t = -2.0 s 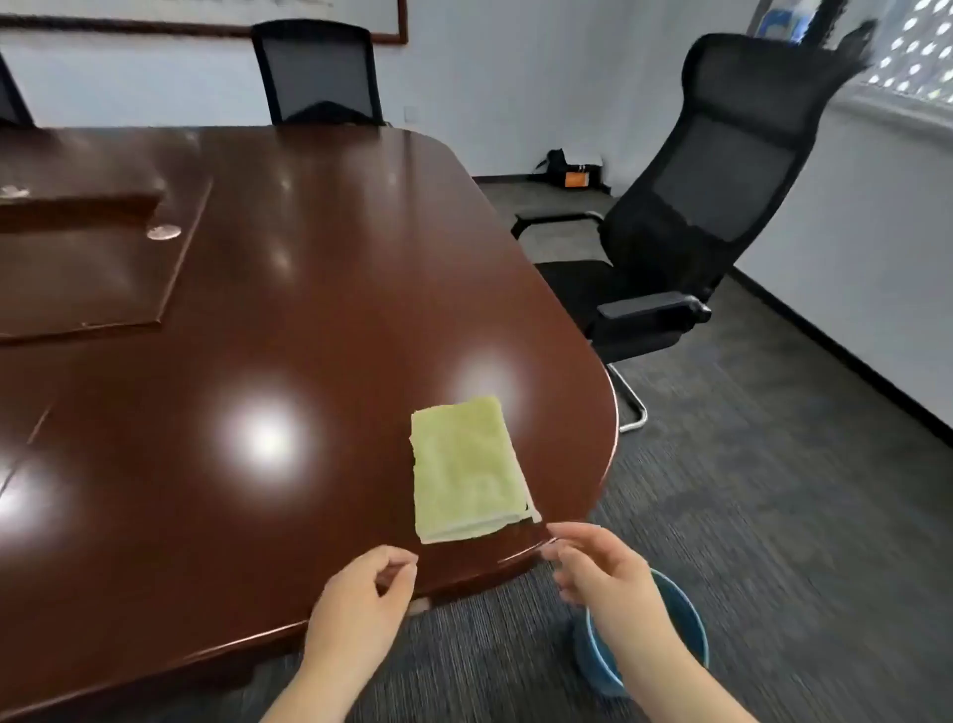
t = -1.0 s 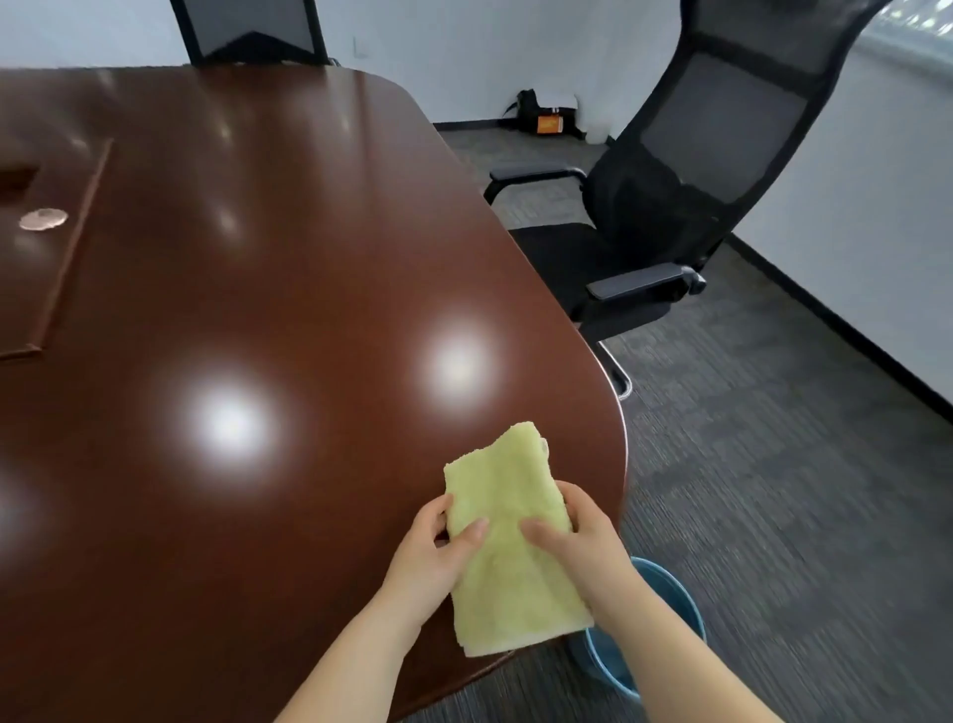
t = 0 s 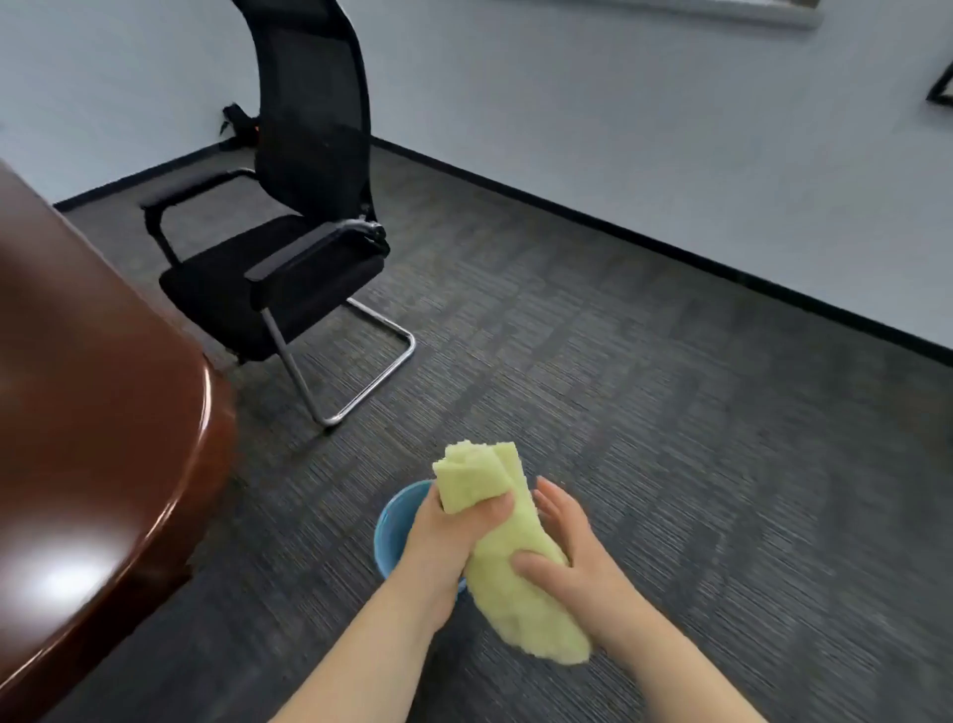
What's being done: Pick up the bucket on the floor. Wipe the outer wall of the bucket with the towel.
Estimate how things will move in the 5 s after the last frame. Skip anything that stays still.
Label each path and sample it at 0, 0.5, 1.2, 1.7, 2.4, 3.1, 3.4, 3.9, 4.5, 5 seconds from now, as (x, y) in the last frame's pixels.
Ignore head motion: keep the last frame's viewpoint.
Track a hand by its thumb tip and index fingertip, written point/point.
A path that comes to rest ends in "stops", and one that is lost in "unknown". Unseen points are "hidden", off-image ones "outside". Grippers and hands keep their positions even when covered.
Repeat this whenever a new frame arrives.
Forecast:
yellow-green towel: (506, 552) (512, 558) (521, 552) (514, 548) (478, 541) (464, 545) (469, 539) (469, 543) (461, 551) (463, 551)
blue plastic bucket: (410, 534) (410, 534) (423, 542) (429, 526) (442, 527) (437, 526) (439, 525) stops
left hand: (516, 503)/(506, 473) (508, 516)/(505, 503) (490, 547)/(483, 538) (439, 516)/(440, 525) (453, 523)/(460, 530) (440, 525)/(446, 531) (434, 527)/(440, 530) (433, 525)/(438, 527) (428, 523)/(432, 523) (423, 523)/(426, 515)
right hand: (494, 561)/(519, 485) (509, 571)/(503, 559) (522, 551)/(526, 529) (516, 547)/(517, 524) (465, 540)/(471, 508) (464, 549)/(453, 531) (470, 536)/(462, 515) (470, 545)/(460, 526) (466, 561)/(455, 543) (468, 563)/(455, 542)

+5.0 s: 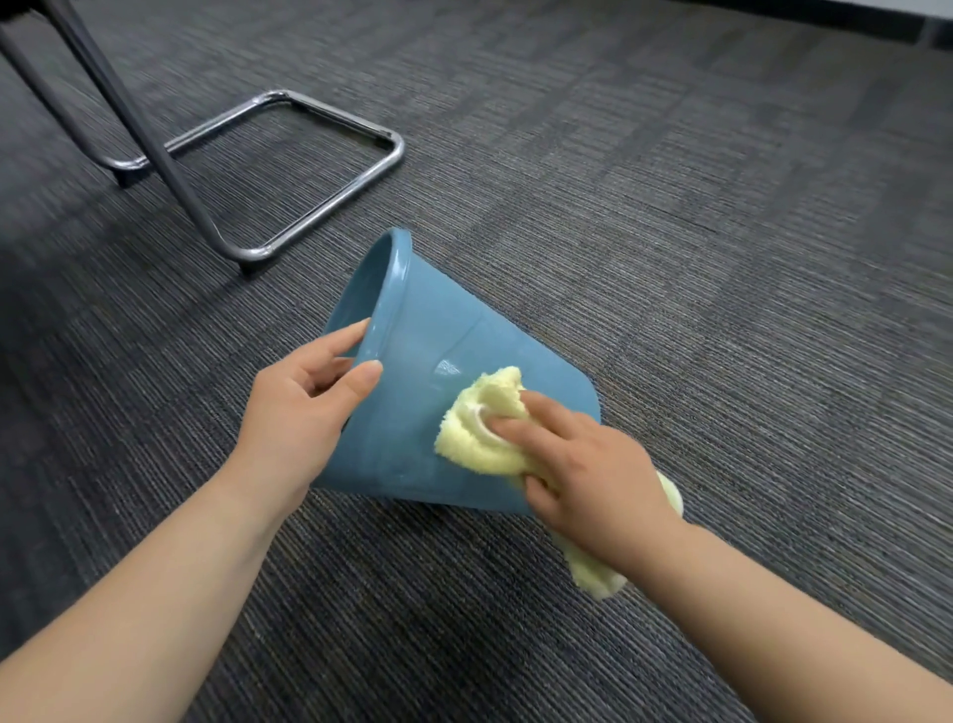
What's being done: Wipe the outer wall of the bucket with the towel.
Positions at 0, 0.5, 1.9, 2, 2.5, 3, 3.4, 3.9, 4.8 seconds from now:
yellow-green towel: (509, 447) (538, 443) (585, 466) (591, 471) (610, 483) (528, 383) (473, 403) (458, 436) (470, 457)
blue plastic bucket: (450, 385) (441, 389) (432, 384) (431, 387) (441, 382) (427, 366) (436, 358) (448, 353) (442, 349)
left hand: (378, 360)/(382, 320) (349, 358)/(353, 315) (330, 340)/(328, 336) (325, 337)/(324, 338) (356, 413)/(372, 309) (380, 386)/(399, 326) (376, 412)/(402, 333) (382, 410)/(411, 334) (375, 404)/(397, 323)
right hand: (520, 487)/(482, 426) (540, 457)/(514, 397) (570, 450)/(562, 405) (580, 441)/(576, 401) (599, 452)/(587, 425) (521, 372)/(519, 312) (485, 468)/(451, 396) (484, 507)/(445, 444) (498, 528)/(461, 463)

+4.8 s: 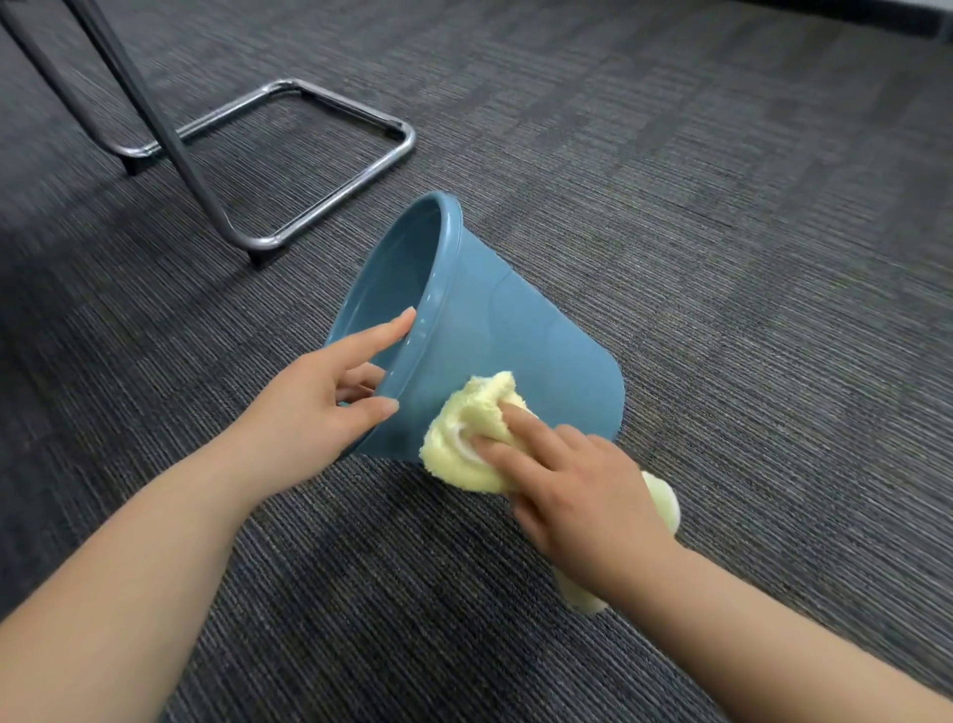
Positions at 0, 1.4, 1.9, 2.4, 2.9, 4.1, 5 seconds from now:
yellow-green towel: (491, 450) (574, 449) (580, 456) (612, 472) (620, 454) (546, 373) (545, 409)
blue plastic bucket: (469, 337) (462, 347) (452, 352) (456, 345) (450, 406) (471, 396) (457, 396)
left hand: (397, 393)/(427, 308) (376, 381)/(394, 300) (353, 381)/(363, 302) (376, 395)/(366, 294) (367, 362)/(350, 321) (403, 364)/(417, 336) (379, 356)/(391, 332)
right hand: (519, 523)/(483, 456) (564, 459)/(555, 403) (577, 479)/(560, 429) (599, 453)/(591, 409) (607, 440)/(600, 391) (536, 368)/(510, 315) (553, 436)/(525, 398)

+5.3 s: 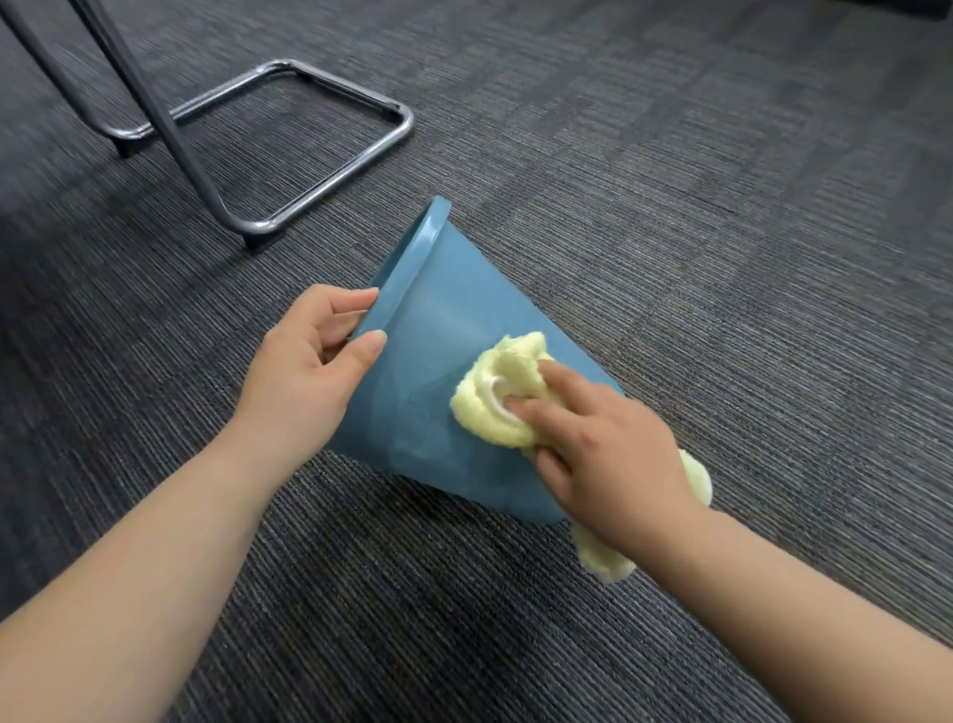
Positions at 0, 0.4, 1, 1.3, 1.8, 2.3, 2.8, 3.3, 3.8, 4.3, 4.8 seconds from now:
yellow-green towel: (521, 414) (582, 413) (577, 436) (616, 433) (628, 455) (633, 458) (671, 435) (559, 377) (577, 374) (574, 417) (542, 411)
blue plastic bucket: (459, 370) (456, 372) (455, 372) (457, 371) (453, 372) (463, 361) (480, 353) (470, 364) (470, 365) (454, 368) (443, 368)
left hand: (382, 328)/(389, 302) (373, 328)/(380, 305) (366, 320)/(378, 299) (380, 325)/(386, 293) (359, 380)/(377, 282) (320, 429)/(336, 416) (371, 402)/(395, 387) (404, 356)/(427, 338) (394, 359)/(407, 333) (359, 360)/(377, 331) (355, 345)/(363, 319)
right hand: (537, 450)/(512, 421) (584, 430)/(562, 388) (592, 492)/(568, 446) (610, 463)/(599, 418) (615, 441)/(614, 402) (627, 435)/(628, 400) (664, 410)/(663, 379) (542, 374)/(520, 326) (564, 348)/(548, 308) (560, 402)/(541, 359) (534, 448)/(511, 392)

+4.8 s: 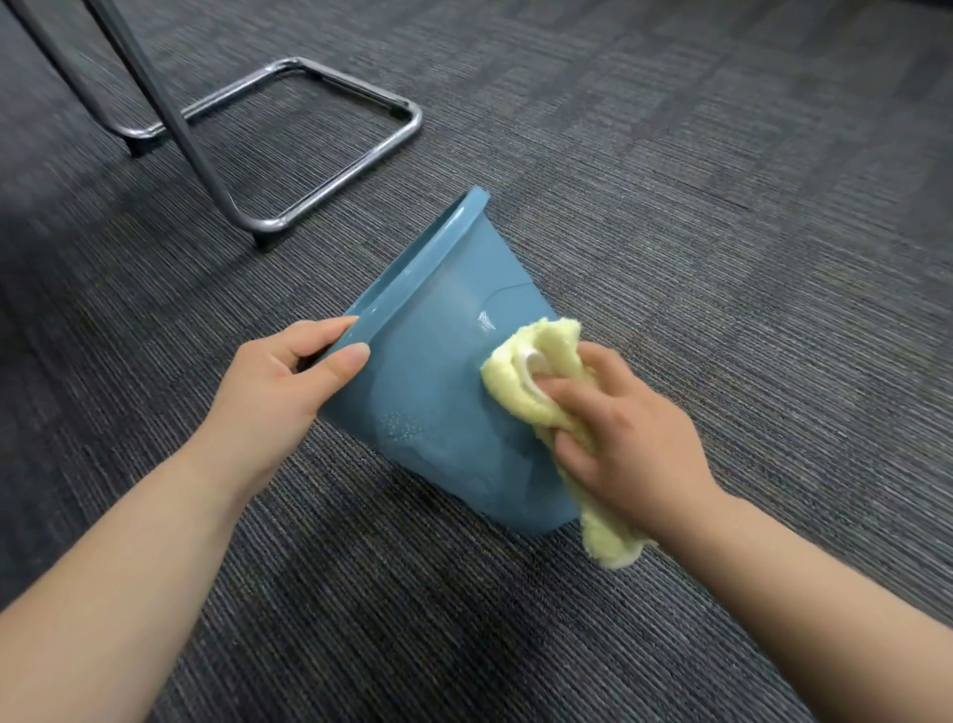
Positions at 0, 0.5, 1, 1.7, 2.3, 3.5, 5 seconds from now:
yellow-green towel: (554, 410) (596, 436) (602, 433) (593, 444) (630, 475) (676, 446) (621, 420)
blue plastic bucket: (454, 365) (454, 365) (439, 364) (429, 364) (447, 362) (476, 398) (487, 398)
left hand: (365, 343)/(373, 316) (359, 334)/(373, 317) (336, 331)/(356, 315) (326, 327)/(342, 313) (338, 335)/(342, 276) (382, 327)/(387, 308) (391, 322)/(401, 298)
right hand: (546, 448)/(522, 391) (586, 420)/(567, 366) (592, 430)/(574, 385) (585, 463)/(564, 417) (615, 442)/(603, 413) (660, 411)/(646, 394) (606, 388)/(585, 358)

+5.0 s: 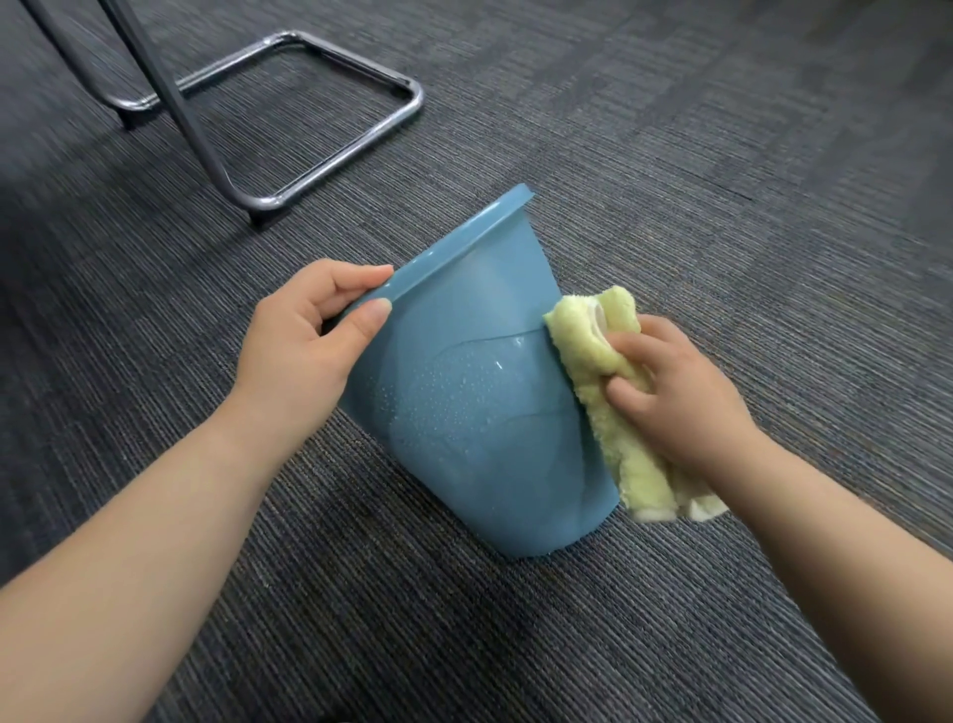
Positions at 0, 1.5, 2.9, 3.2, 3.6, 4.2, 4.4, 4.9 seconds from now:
yellow-green towel: (618, 405) (589, 443) (674, 462) (683, 347) (602, 352) (604, 390) (567, 389) (536, 408)
blue plastic bucket: (484, 379) (444, 369) (492, 356) (514, 349) (497, 345) (482, 359) (474, 358) (461, 361)
left hand: (388, 299)/(398, 273) (345, 291)/(349, 275) (344, 353)/(354, 324) (393, 350)/(401, 300) (410, 364)/(431, 343) (390, 331)/(411, 313) (398, 321)/(423, 297) (363, 316)/(387, 299)
right hand: (604, 373)/(584, 342) (583, 460)/(556, 418) (662, 426)/(657, 413) (679, 320)/(665, 278) (589, 336)/(564, 296) (592, 365)/(574, 334) (561, 395)/(535, 353) (547, 456)/(513, 406)

